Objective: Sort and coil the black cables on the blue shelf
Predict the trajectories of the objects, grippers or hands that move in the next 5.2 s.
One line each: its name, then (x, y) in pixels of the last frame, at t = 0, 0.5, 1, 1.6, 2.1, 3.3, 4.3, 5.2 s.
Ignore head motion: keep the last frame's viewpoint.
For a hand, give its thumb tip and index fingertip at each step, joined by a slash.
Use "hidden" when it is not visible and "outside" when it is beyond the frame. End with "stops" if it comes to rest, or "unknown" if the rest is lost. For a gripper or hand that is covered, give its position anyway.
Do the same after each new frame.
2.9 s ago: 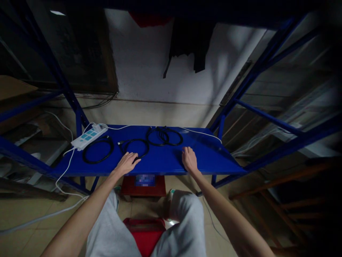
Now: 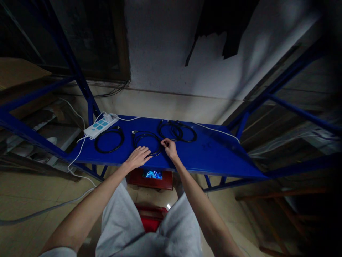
small coiled black cable: (146, 145) (147, 142) (145, 141) (141, 137) (141, 133) stops
loosely coiled black cable: (185, 132) (185, 132) (185, 132) (185, 132) (185, 132) (183, 134) (170, 129) (173, 132)
left hand: (152, 157)/(150, 155) (151, 153)/(150, 153) (150, 153)/(149, 152) (138, 147)/(143, 145) (148, 162)/(155, 156) (139, 151)/(143, 143) (162, 119)/(156, 119) (170, 129)/(164, 130)
right hand: (162, 142)/(162, 143) (161, 143)/(162, 145) (156, 149)/(155, 151) (183, 150)/(178, 147) (189, 152)/(185, 148) (178, 137)/(177, 135) (182, 124)/(191, 129) (181, 134)/(184, 139)

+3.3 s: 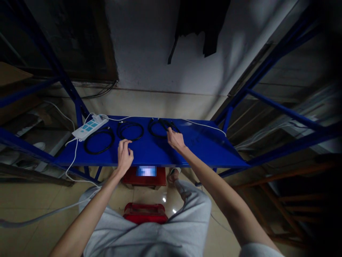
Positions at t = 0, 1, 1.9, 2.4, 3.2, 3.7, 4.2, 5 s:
loosely coiled black cable: (172, 130) (156, 125) (161, 128) (161, 137) (161, 141) (161, 142) (161, 142) (158, 140)
left hand: (129, 149)/(133, 140) (148, 116)/(142, 117) (157, 125)/(152, 127) (153, 144)/(152, 144) (159, 151)/(158, 151) (158, 153)/(161, 152) (159, 154)/(159, 152) (158, 152)/(158, 152)
right hand: (167, 133)/(166, 131) (166, 119)/(175, 124) (168, 130)/(172, 134) (168, 143)/(168, 144) (207, 146)/(207, 143) (199, 141)/(200, 141) (208, 137)/(208, 137) (165, 141)/(166, 147)

